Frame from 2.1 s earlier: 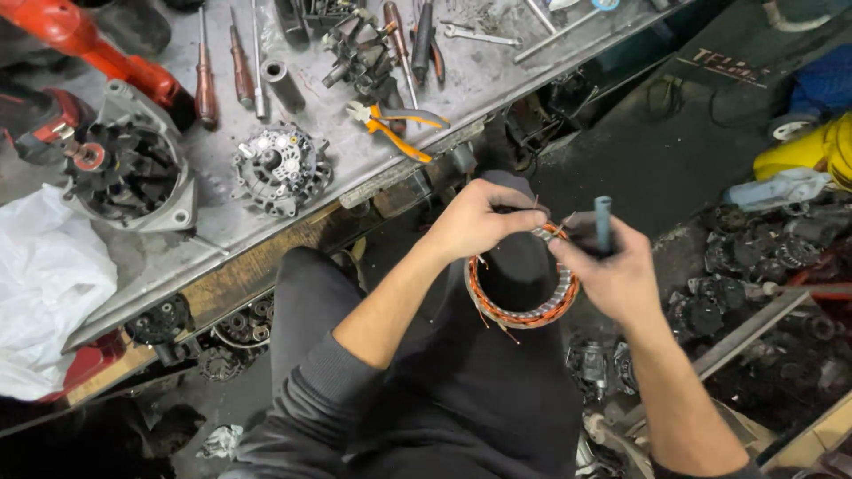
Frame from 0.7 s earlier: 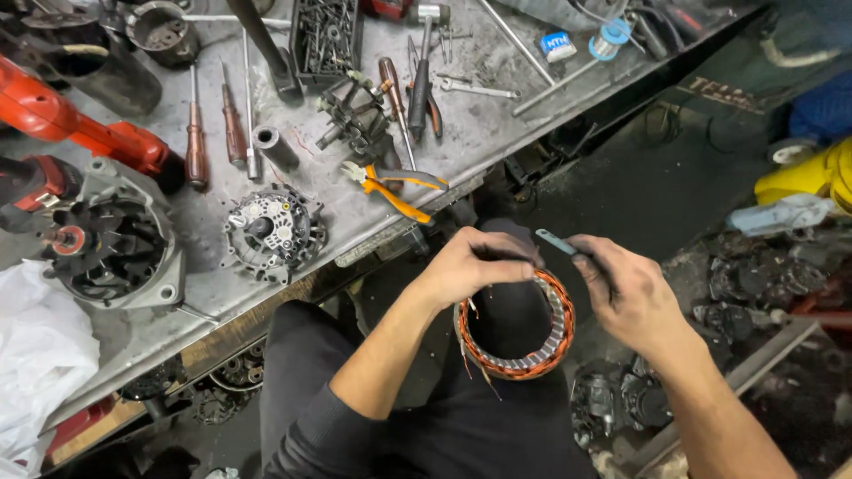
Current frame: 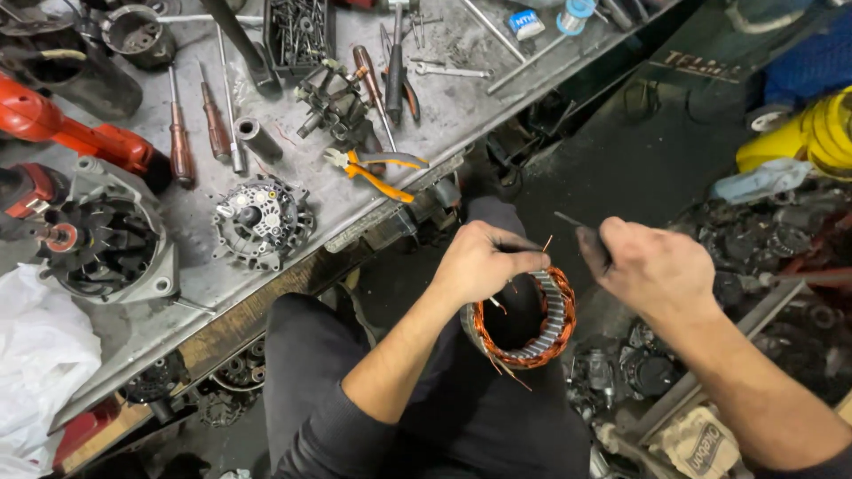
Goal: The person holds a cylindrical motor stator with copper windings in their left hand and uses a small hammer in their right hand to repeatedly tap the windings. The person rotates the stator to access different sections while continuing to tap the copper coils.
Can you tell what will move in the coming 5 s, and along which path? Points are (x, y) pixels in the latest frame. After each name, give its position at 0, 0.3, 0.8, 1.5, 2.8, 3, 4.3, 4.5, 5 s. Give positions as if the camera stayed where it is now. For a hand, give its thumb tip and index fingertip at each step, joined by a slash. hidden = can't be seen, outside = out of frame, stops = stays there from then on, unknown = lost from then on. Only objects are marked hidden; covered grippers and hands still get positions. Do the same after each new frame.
stator ring with copper windings: (520, 314) (527, 317) (533, 327) (541, 332) (546, 327) (543, 328) (538, 327) (540, 326) (544, 337)
thin blue-grey scraper blade: (580, 228) (573, 254) (568, 272) (574, 280) (593, 247) (582, 221) (572, 264) (566, 266) (572, 277)
left hand: (541, 263)/(536, 253) (542, 264)/(536, 255) (544, 265)/(536, 255) (548, 271)/(543, 261) (547, 277)/(544, 266) (544, 277)/(542, 265) (539, 274)/(537, 262) (538, 272)/(534, 260) (540, 282)/(537, 269)
right hand: (575, 243)/(613, 261) (576, 237)/(617, 257) (566, 263)/(608, 274) (575, 272)/(615, 277) (584, 241)/(627, 247) (576, 238)/(618, 245) (579, 273)/(597, 260) (559, 251)/(599, 245) (566, 264)/(607, 263)

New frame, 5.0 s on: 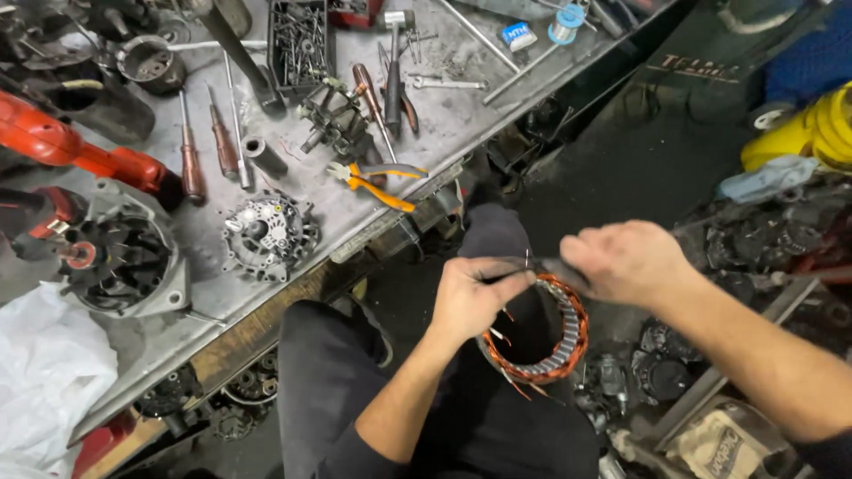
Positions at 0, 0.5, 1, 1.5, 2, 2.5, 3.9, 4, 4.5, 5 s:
stator ring with copper windings: (535, 329) (538, 327) (549, 322) (553, 316) (550, 318) (545, 321) (542, 333) (543, 334) (541, 333) (513, 341)
thin blue-grey scraper blade: (559, 269) (559, 265) (567, 260) (570, 248) (563, 239) (568, 236) (555, 245) (563, 246) (579, 223) (605, 336)
left hand: (527, 275)/(526, 264) (531, 271)/(527, 260) (538, 268)/(538, 259) (539, 264)/(537, 257) (538, 270)/(535, 259) (532, 276)/(527, 263) (529, 281)/(529, 269) (531, 283)/(529, 270) (526, 282)/(523, 271) (456, 319)/(484, 280)
right hand: (552, 257)/(592, 254) (578, 268)/(585, 255) (591, 270)/(603, 260) (583, 264)/(605, 248) (574, 256)/(607, 245) (555, 252)/(601, 245) (549, 264)/(582, 254) (561, 229)/(601, 236) (574, 237)/(596, 233) (586, 343)/(568, 307)

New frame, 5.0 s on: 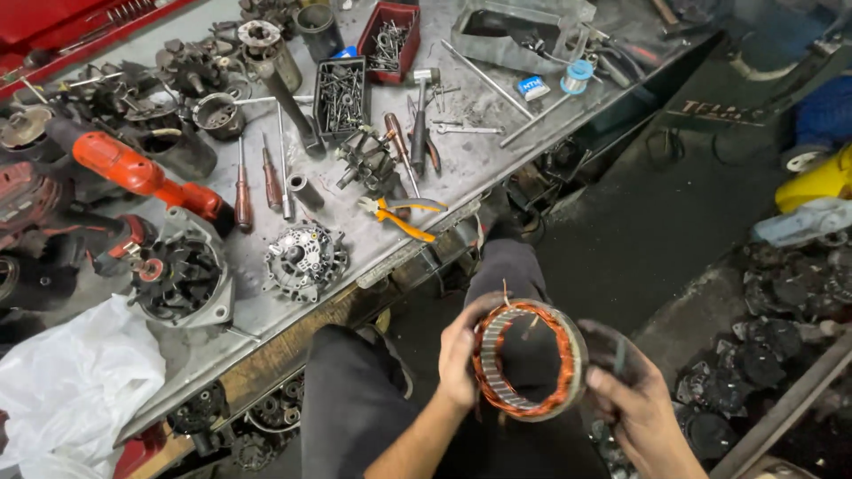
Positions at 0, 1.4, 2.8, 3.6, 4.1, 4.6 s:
stator ring with copper windings: (528, 361) (555, 359) (552, 355) (551, 353) (496, 352) (499, 363)
thin blue-grey scraper blade: (619, 359) (663, 385) (651, 352) (669, 356) (613, 323) (593, 321)
left hand: (473, 334)/(501, 302) (554, 301)/(555, 279) (515, 275)/(511, 266) (589, 408)/(574, 311) (567, 382)/(537, 325) (552, 422)/(547, 328)
right hand: (600, 365)/(583, 331) (613, 401)/(624, 378) (601, 385)/(583, 330) (617, 367)/(607, 327) (604, 328)/(620, 300) (594, 334)/(595, 316)

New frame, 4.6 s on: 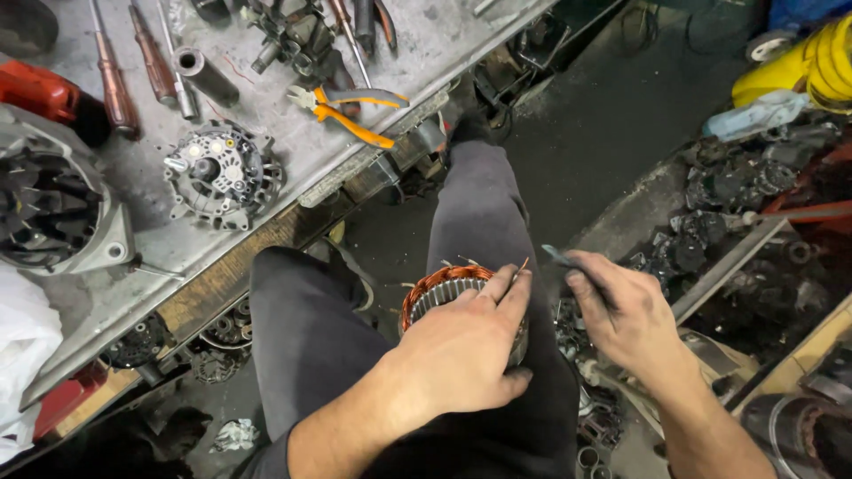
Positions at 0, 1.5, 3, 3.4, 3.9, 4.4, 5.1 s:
stator ring with copper windings: (459, 313) (466, 320) (468, 326) (476, 323) (466, 318) (463, 303) (459, 310)
thin blue-grey scraper blade: (570, 262) (592, 232) (564, 263) (574, 254) (575, 245) (540, 212) (515, 243)
left hand: (517, 378)/(517, 271) (535, 370)/(525, 281) (531, 347)/(524, 286) (541, 342)/(531, 285) (532, 350)/(526, 273) (472, 350)/(493, 263) (464, 361)/(489, 275)
right hand: (569, 277)/(572, 256) (576, 258)/(607, 278) (574, 261)/(602, 283) (572, 276)/(603, 291) (564, 264)/(593, 282) (529, 228)/(553, 247) (515, 256)/(544, 263)

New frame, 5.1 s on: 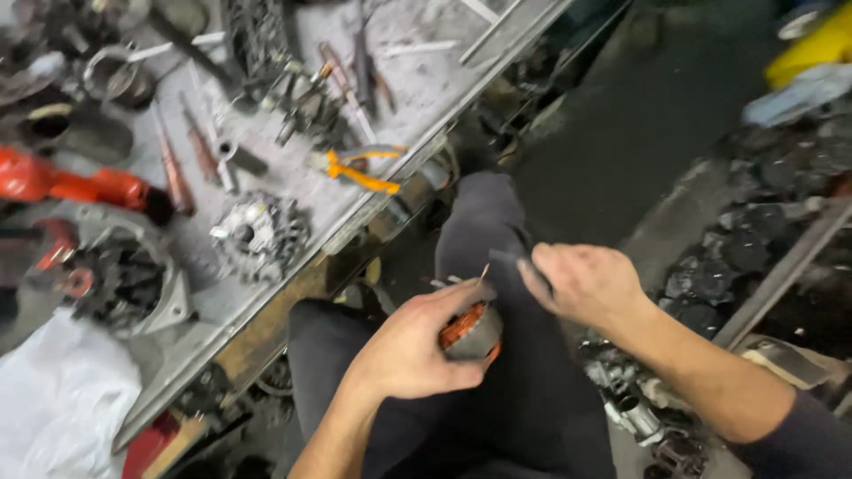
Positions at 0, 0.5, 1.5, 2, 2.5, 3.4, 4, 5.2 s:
stator ring with copper windings: (469, 330) (469, 334) (462, 330) (463, 330) (461, 331) (454, 335) (473, 345) (434, 335)
thin blue-grey scraper blade: (519, 262) (516, 257) (512, 274) (520, 284) (529, 285) (547, 294) (556, 279) (492, 287)
left hand: (477, 377)/(493, 295) (481, 379)/(493, 299) (487, 381)/(485, 299) (497, 380)/(491, 301) (501, 378)/(495, 299) (527, 382)/(500, 301) (553, 390)/(525, 310) (430, 359)/(460, 292)
right hand: (521, 274)/(550, 278) (514, 274)/(543, 281) (507, 284)/(535, 284) (508, 288)/(541, 289) (516, 290)/(551, 291) (539, 266)/(577, 284) (555, 293)/(592, 302) (496, 259)/(523, 271)

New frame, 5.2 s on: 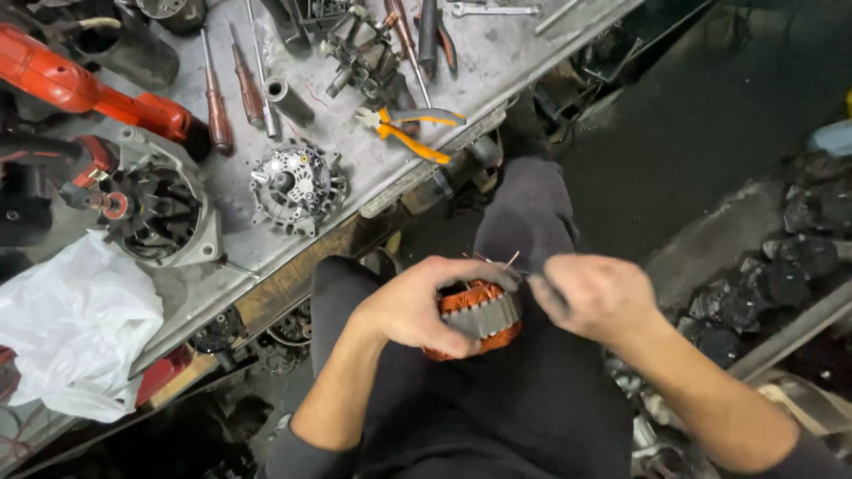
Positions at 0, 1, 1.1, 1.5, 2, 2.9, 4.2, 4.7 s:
stator ring with copper windings: (474, 318) (527, 291) (538, 288) (537, 306) (534, 293) (523, 302) (540, 312) (580, 318)
thin blue-grey scraper blade: (537, 277) (666, 320) (660, 328) (614, 333) (579, 234) (572, 255) (569, 270) (609, 297)
left hand: (467, 341)/(507, 277) (507, 247)/(508, 238) (520, 237)/(512, 227) (537, 265)/(537, 250) (527, 251)/(534, 242) (516, 258)/(520, 248) (528, 268)/(533, 259) (588, 311)/(575, 302)
right hand: (546, 248)/(573, 265) (566, 326)/(607, 287) (569, 325)/(615, 285) (555, 344)/(586, 286) (573, 228)/(607, 240) (576, 213)/(616, 235) (581, 246)/(630, 270) (617, 273)/(665, 299)

